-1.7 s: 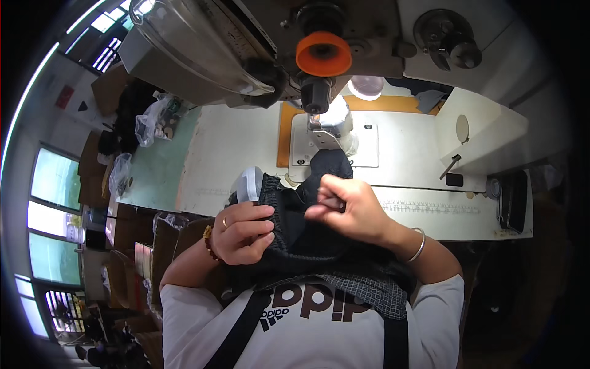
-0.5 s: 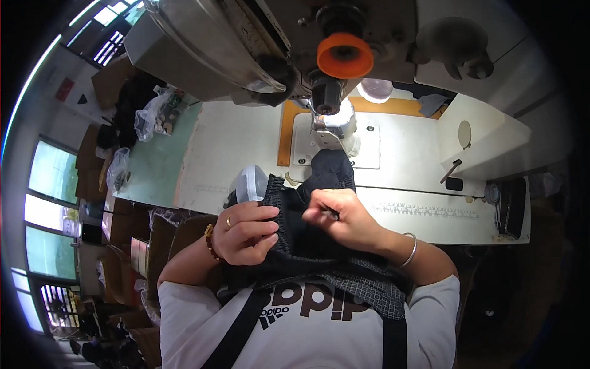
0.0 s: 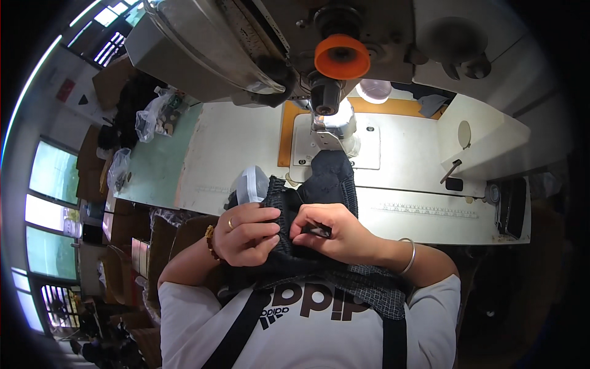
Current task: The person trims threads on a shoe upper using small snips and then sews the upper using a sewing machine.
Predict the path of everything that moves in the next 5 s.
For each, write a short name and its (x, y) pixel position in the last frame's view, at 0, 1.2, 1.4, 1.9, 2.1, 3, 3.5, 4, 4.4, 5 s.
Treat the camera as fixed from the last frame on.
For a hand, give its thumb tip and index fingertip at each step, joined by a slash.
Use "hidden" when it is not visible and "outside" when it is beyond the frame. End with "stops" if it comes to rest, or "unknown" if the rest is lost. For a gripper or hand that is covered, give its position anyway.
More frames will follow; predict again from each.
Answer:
black shoe upper: (295, 214) (298, 211) (298, 210) (301, 217) (299, 214) (297, 212) (298, 214) (305, 204) (300, 220) (293, 221)
small metal thread snips: (317, 230) (317, 222) (315, 224) (329, 218) (323, 219) (316, 214) (321, 221) (323, 231) (326, 235) (326, 257)
left hand: (274, 234)/(269, 241) (278, 233)/(271, 241) (284, 236)/(274, 245) (284, 236)/(276, 244) (282, 236)/(273, 245) (280, 234)/(274, 243) (282, 234)/(275, 244) (279, 262)/(286, 258) (277, 282)/(280, 285) (279, 282)/(271, 296)
right hand: (297, 245)/(296, 234) (298, 239)/(304, 238) (299, 243)/(307, 241) (315, 214)/(318, 215) (302, 234)/(308, 236) (298, 236)/(299, 237) (305, 244)/(304, 243) (307, 251)/(310, 250) (324, 254)/(331, 233) (337, 269)/(322, 257)

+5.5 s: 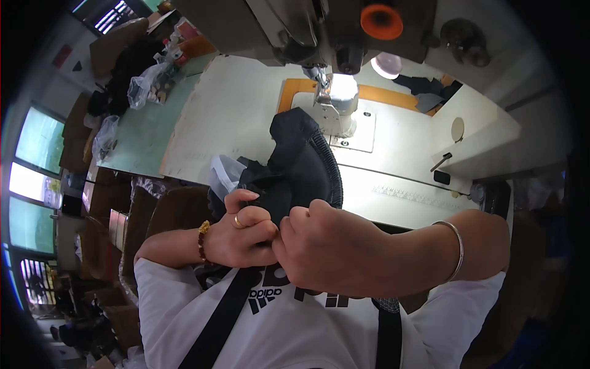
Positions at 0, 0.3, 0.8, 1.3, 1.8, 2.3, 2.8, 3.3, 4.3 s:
black shoe upper: (290, 183) (288, 183) (196, 189) (166, 230) (222, 243) (293, 234) (316, 234) (313, 236) (319, 234)
small metal thread snips: (319, 221) (319, 217) (203, 216) (171, 289) (260, 247) (357, 193) (414, 188) (336, 205) (363, 177)
left hand: (269, 244)/(263, 252) (268, 242)/(266, 240) (160, 208)/(159, 185) (128, 228)/(125, 222) (197, 186)/(194, 181) (301, 184)/(290, 190) (327, 180)/(321, 187) (330, 182)/(335, 184) (331, 182)/(339, 184)
right hand: (321, 250)/(323, 244) (327, 223)/(326, 200) (231, 218)/(225, 207) (181, 269)/(175, 263) (224, 213)/(230, 195) (334, 204)/(327, 194) (397, 202)/(399, 186) (337, 216)/(346, 205) (361, 182)/(359, 184)

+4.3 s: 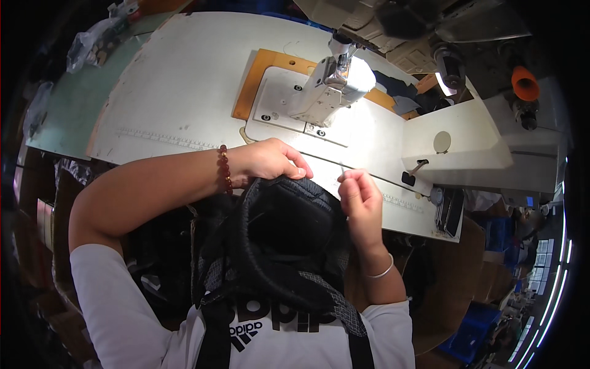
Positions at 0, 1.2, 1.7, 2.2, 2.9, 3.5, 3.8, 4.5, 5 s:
small metal thread snips: (345, 175) hidden (300, 198) (333, 186) (294, 200) (322, 193) (306, 196) (383, 174) (355, 224)
right hand: (343, 180)/(339, 182) (348, 214)/(359, 201) (307, 196)/(303, 188) (329, 183)/(327, 179) (304, 194)/(305, 188) (325, 203)/(332, 185) (315, 207)/(319, 190) (381, 175)/(384, 172) (339, 224)/(338, 212)

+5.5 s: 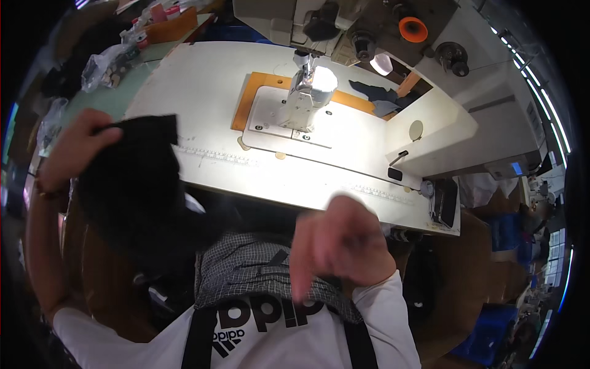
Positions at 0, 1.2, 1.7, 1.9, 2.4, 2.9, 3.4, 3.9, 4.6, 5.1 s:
black shoe upper: (138, 189) (274, 237) (249, 221) (274, 211) (275, 194) (269, 193) (271, 192) (275, 190) stops
small metal thread snips: (354, 243) (434, 314) (314, 145) (349, 159) (338, 152) (332, 180) (315, 187) (316, 184) (314, 185) (317, 180)
left hand: (114, 139)/(108, 132) (277, 172)/(252, 172) (309, 127)/(286, 130) (317, 138)/(305, 140) (290, 144)/(300, 144) (278, 147)/(288, 151) (278, 152)/(297, 162) (279, 154)/(294, 156) (280, 154)/(287, 156) (277, 155)/(287, 157)
right hand: (324, 249)/(307, 237) (426, 346)/(405, 363) (283, 166)/(295, 136) (323, 167)/(326, 161) (314, 153)/(316, 153) (325, 185)/(332, 167) (312, 196)/(318, 164) (314, 196)/(320, 163) (313, 198)/(313, 168) (309, 196)/(306, 172)

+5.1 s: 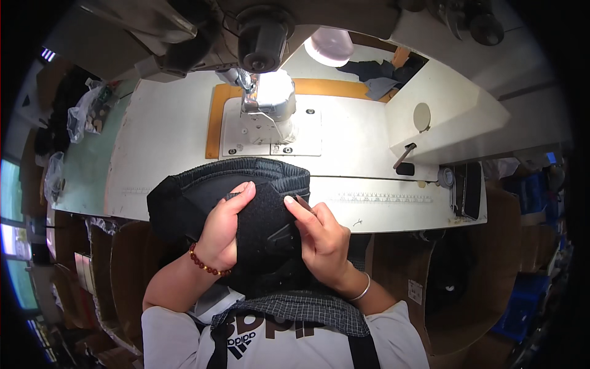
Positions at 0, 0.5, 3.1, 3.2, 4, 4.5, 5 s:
small metal thread snips: (303, 205) (305, 213) (318, 208) (324, 207) (298, 224) (339, 205) (287, 232)
left hand: (251, 185)/(262, 187) (249, 186)/(268, 185) (255, 191)/(274, 194) (253, 190)/(270, 192) (258, 198)/(262, 205) (252, 195)/(258, 199) (255, 196)/(260, 200)
right hand: (299, 221)/(287, 200) (302, 224)/(305, 191) (305, 222)/(304, 197) (312, 221)/(311, 196) (296, 212)/(297, 208) (313, 199)/(319, 197) (281, 215)/(285, 209)

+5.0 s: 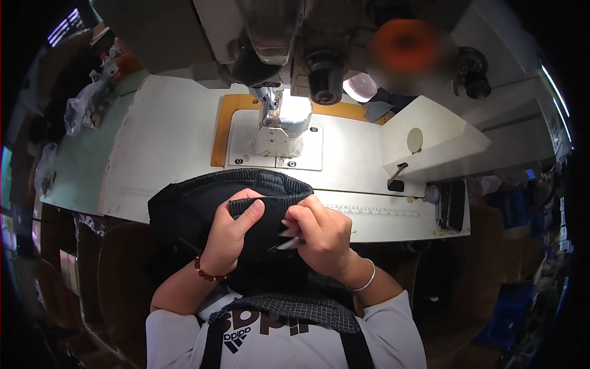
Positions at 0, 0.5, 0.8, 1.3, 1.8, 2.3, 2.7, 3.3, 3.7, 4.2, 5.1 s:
black shoe upper: (258, 232) (251, 231) (256, 234) (265, 236) (272, 237) (263, 235) (233, 236) (235, 233) stops
small metal thread snips: (292, 238) (310, 239) (297, 217) (297, 218) (296, 214) (306, 209) (279, 203) (277, 217) (276, 216) (292, 203) (286, 213)
left hand: (263, 203)/(267, 208) (253, 194)/(259, 195) (253, 200)/(255, 189) (281, 233)/(282, 197) (284, 211)/(291, 203) (273, 181)/(259, 177) (247, 187)/(250, 196) (249, 190)/(255, 199) (246, 189)/(254, 197) (248, 192)/(253, 199) (255, 195)/(255, 202)
right hand: (286, 222)/(292, 217) (286, 231)/(294, 221) (291, 227)/(305, 208) (296, 229)/(307, 214) (295, 224)/(305, 213) (309, 203)/(301, 196) (278, 214)/(279, 190) (279, 228)/(281, 196) (275, 227)/(278, 196) (285, 223)/(280, 200) (282, 229)/(270, 209)

